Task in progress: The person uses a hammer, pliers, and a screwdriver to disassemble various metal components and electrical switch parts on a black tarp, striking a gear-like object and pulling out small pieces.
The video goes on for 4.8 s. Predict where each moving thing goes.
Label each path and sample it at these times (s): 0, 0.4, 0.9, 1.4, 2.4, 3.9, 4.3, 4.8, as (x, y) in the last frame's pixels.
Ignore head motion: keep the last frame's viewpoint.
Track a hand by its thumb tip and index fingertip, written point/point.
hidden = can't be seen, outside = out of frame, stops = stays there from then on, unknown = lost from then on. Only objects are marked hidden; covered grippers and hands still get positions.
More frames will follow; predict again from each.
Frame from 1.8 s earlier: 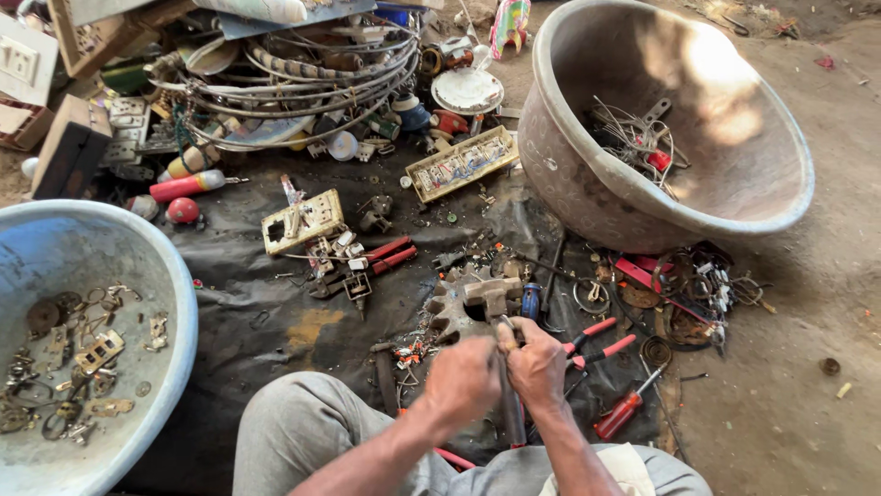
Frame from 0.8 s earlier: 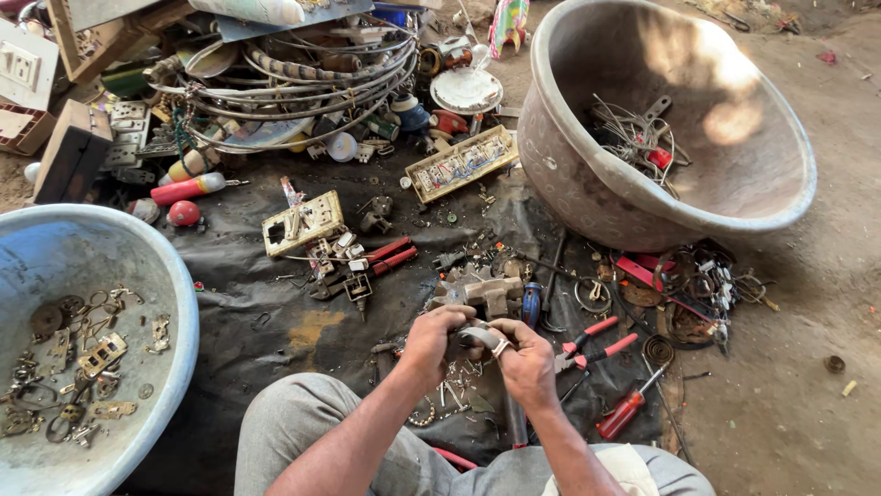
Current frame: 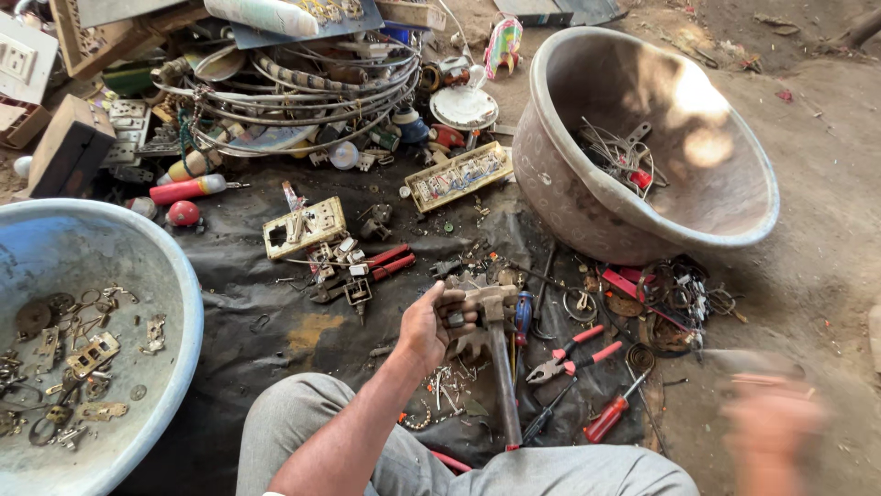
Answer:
small dark metal component: (454, 318) (464, 341) (462, 322) (460, 323) (457, 324) (443, 293) (448, 293) (459, 298)
left hand: (436, 282)/(461, 294) (466, 304)/(479, 317) (480, 315)/(481, 323) (477, 314)/(475, 316) (450, 305)/(441, 303) (437, 278)/(455, 290) (443, 279)/(460, 290) (456, 293)/(461, 295)
right hand: (699, 398)/(692, 376) (499, 320)/(500, 310) (486, 331)/(483, 319) (481, 338)/(477, 327) (473, 342)/(467, 329) (486, 350)/(492, 316) stops

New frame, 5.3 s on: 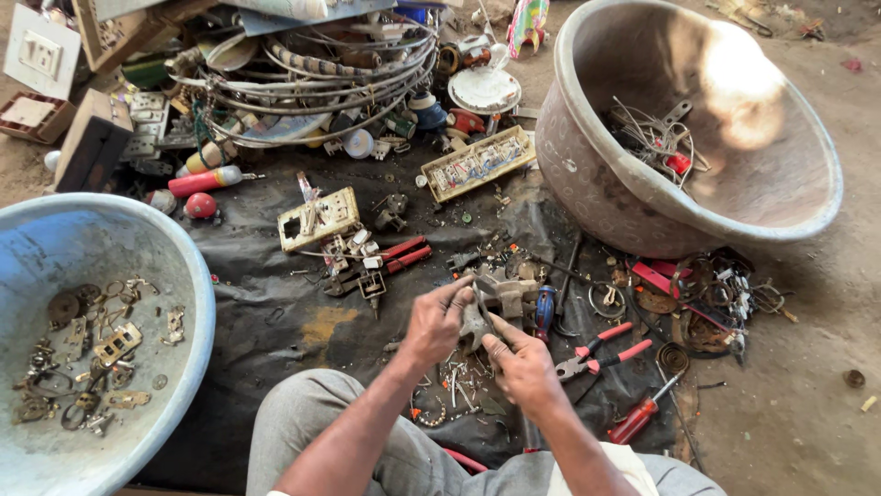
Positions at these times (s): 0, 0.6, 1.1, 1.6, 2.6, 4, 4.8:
small dark metal component: (475, 289) (464, 290) (484, 334) (475, 309) (453, 311) (460, 292) (480, 319)
left hand: (465, 294)/(472, 280) (449, 277)/(467, 266) (483, 321)/(497, 327) (458, 290)/(480, 310) (428, 278)/(450, 283) (448, 284)/(462, 289) (471, 287)/(485, 325)
right hand: (486, 340)/(484, 319) (486, 341)/(492, 327) (510, 341)/(507, 320) (509, 322)/(510, 300) (483, 343)/(484, 318) (488, 339)/(489, 322) (499, 326)/(510, 309)

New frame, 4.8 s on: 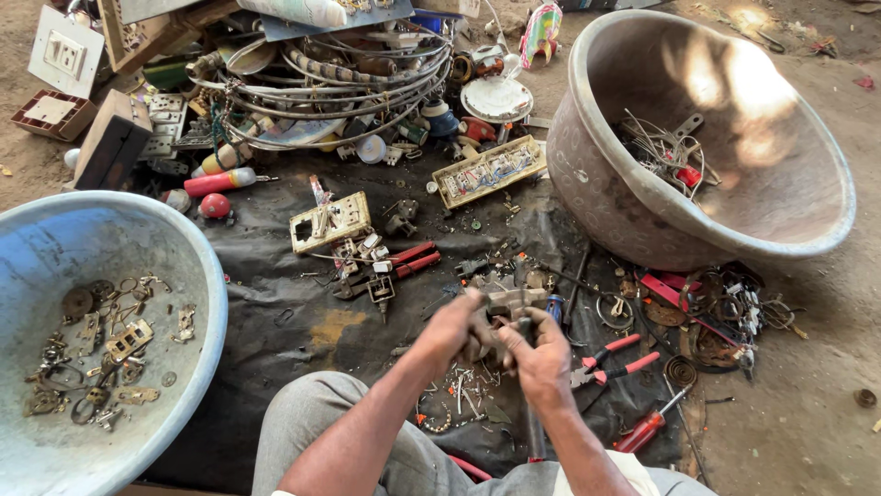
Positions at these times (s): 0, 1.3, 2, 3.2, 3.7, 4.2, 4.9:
small dark metal component: (485, 324) (458, 301) (346, 272) (478, 324) (379, 287) (489, 329) (497, 324)
thin black-handled screwdriver: (526, 331) (500, 329) hidden (510, 349) (547, 362) hidden hidden
left hand: (477, 291)/(489, 329) (450, 278)/(452, 287) (341, 237)/(346, 235) (479, 313)/(484, 316) (355, 257)/(367, 267) (452, 287)/(496, 300) (485, 318)/(494, 316)
right hand: (504, 331)/(515, 314) (501, 348)/(499, 325) (430, 306)/(425, 299) (500, 348)/(510, 344) (517, 349)/(521, 346) (500, 330)/(494, 330) (521, 322)/(512, 327)

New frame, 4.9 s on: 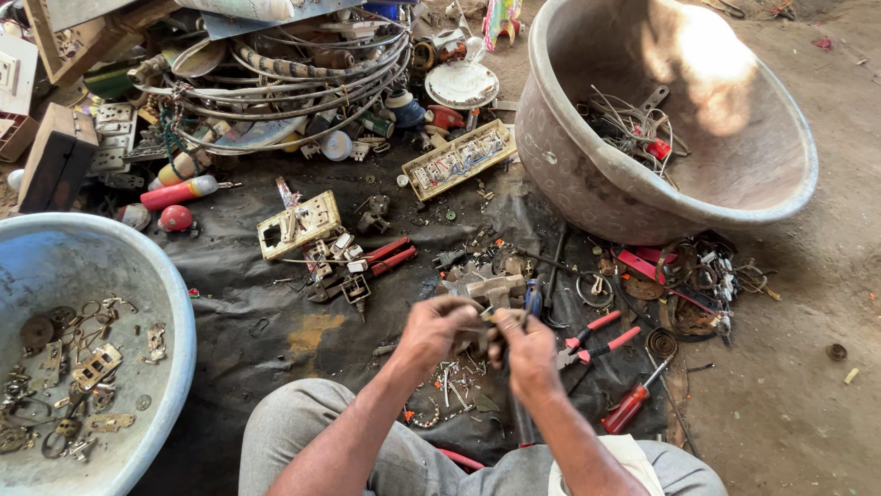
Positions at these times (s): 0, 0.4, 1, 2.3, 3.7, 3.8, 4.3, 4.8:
pliers with red and black handles: (581, 347) (581, 347) (581, 347) (598, 369) (446, 358) (445, 362) (453, 374) (455, 391)
small dark metal component: (482, 316) (416, 250) (429, 234) (403, 267) (423, 303) (424, 305) (434, 306) (432, 311)
thin black-handled screwdriver: hidden hidden (452, 408) (406, 445) stops
left hand: (470, 310)/(478, 307) (427, 251)/(428, 250) (432, 246)/(429, 241) (411, 271)/(408, 261) (412, 281)/(410, 313) (413, 283)/(410, 313) (438, 293)/(426, 319) (439, 295)/(423, 320)
right hand: (506, 311)/(498, 317) (528, 307)/(523, 306) (457, 371)/(462, 353) (602, 386)/(621, 385) (451, 403)/(437, 368) (452, 407)/(434, 373) (454, 422)/(442, 393) (464, 448)/(461, 431)

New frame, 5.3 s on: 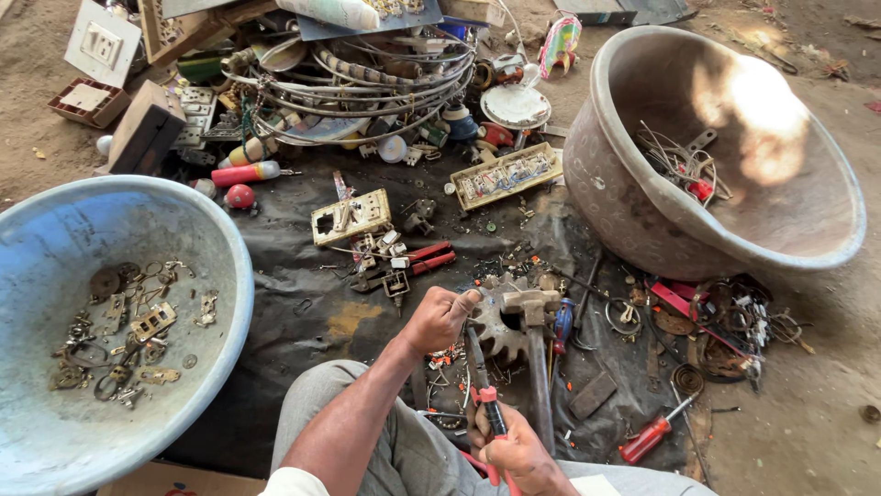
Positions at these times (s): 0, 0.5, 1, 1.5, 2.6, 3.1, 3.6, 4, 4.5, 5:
pliers with red and black handles: (486, 393) (474, 388) (480, 370) (293, 327) (502, 343) (503, 344) (509, 356) (494, 344) (500, 345) (490, 348)
small dark metal component: (468, 310) (461, 300) (448, 295) (437, 269) (483, 285) (475, 302) (480, 298) (474, 292) (485, 295) (471, 292)
left hand: (476, 292)/(452, 321) (461, 289)/(475, 314) (453, 285)/(457, 286) (446, 285)/(445, 276) (478, 303)/(480, 277) (474, 315)/(469, 309) (477, 279)/(480, 319) (471, 274)/(463, 286) (494, 288)/(477, 291) (467, 279)/(455, 304)
right hand: (488, 456)/(484, 432) (494, 466)/(485, 427) (480, 416)/(463, 383) (322, 343)/(319, 324) (500, 385)/(495, 367) (498, 381)/(503, 353) (505, 391)/(505, 367) (486, 382)/(488, 355) (503, 382)/(502, 348) (488, 389)/(482, 359)

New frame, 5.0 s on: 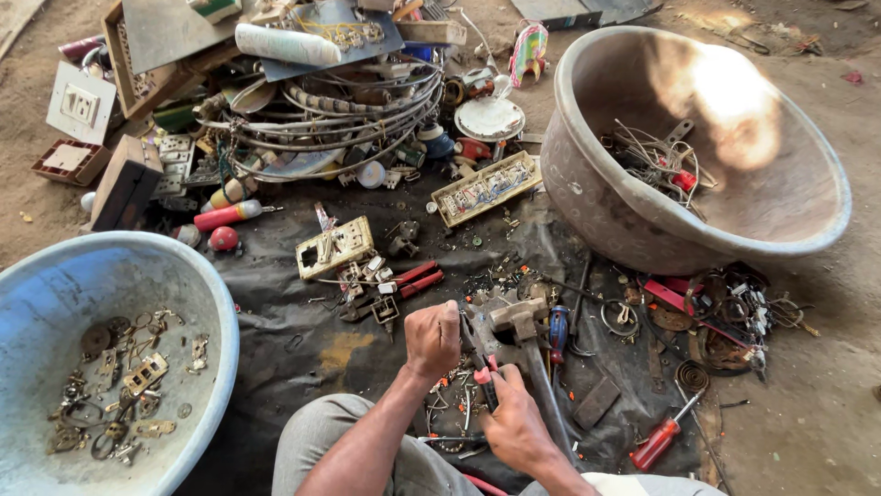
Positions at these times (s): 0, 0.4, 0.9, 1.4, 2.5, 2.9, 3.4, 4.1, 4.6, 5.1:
pliers with red and black handles: (485, 371) (480, 383) (500, 366) (494, 369) (471, 377) (472, 374) (441, 397) (442, 384) (433, 398) (433, 398)
small dark metal component: (458, 317) (460, 324) (430, 305) (466, 319) (426, 333) hidden hidden hidden hidden hidden
left hand: (451, 304)/(444, 330) (456, 314)/(444, 339) (425, 297)/(439, 314) (468, 315)/(467, 310) (415, 306)/(431, 296) (260, 277)/(274, 276) (325, 245)/(311, 236) (366, 199)/(363, 175) (401, 168)/(397, 147) (423, 255)/(435, 223)
right hand: (486, 413)/(477, 382) (477, 441)/(472, 421) (493, 415)/(494, 391) (490, 417)/(476, 394) (464, 415)/(457, 404) (467, 415)/(458, 402) (462, 431)/(457, 405) (447, 431)/(453, 397) (446, 450)/(449, 417) (442, 450)/(448, 422)

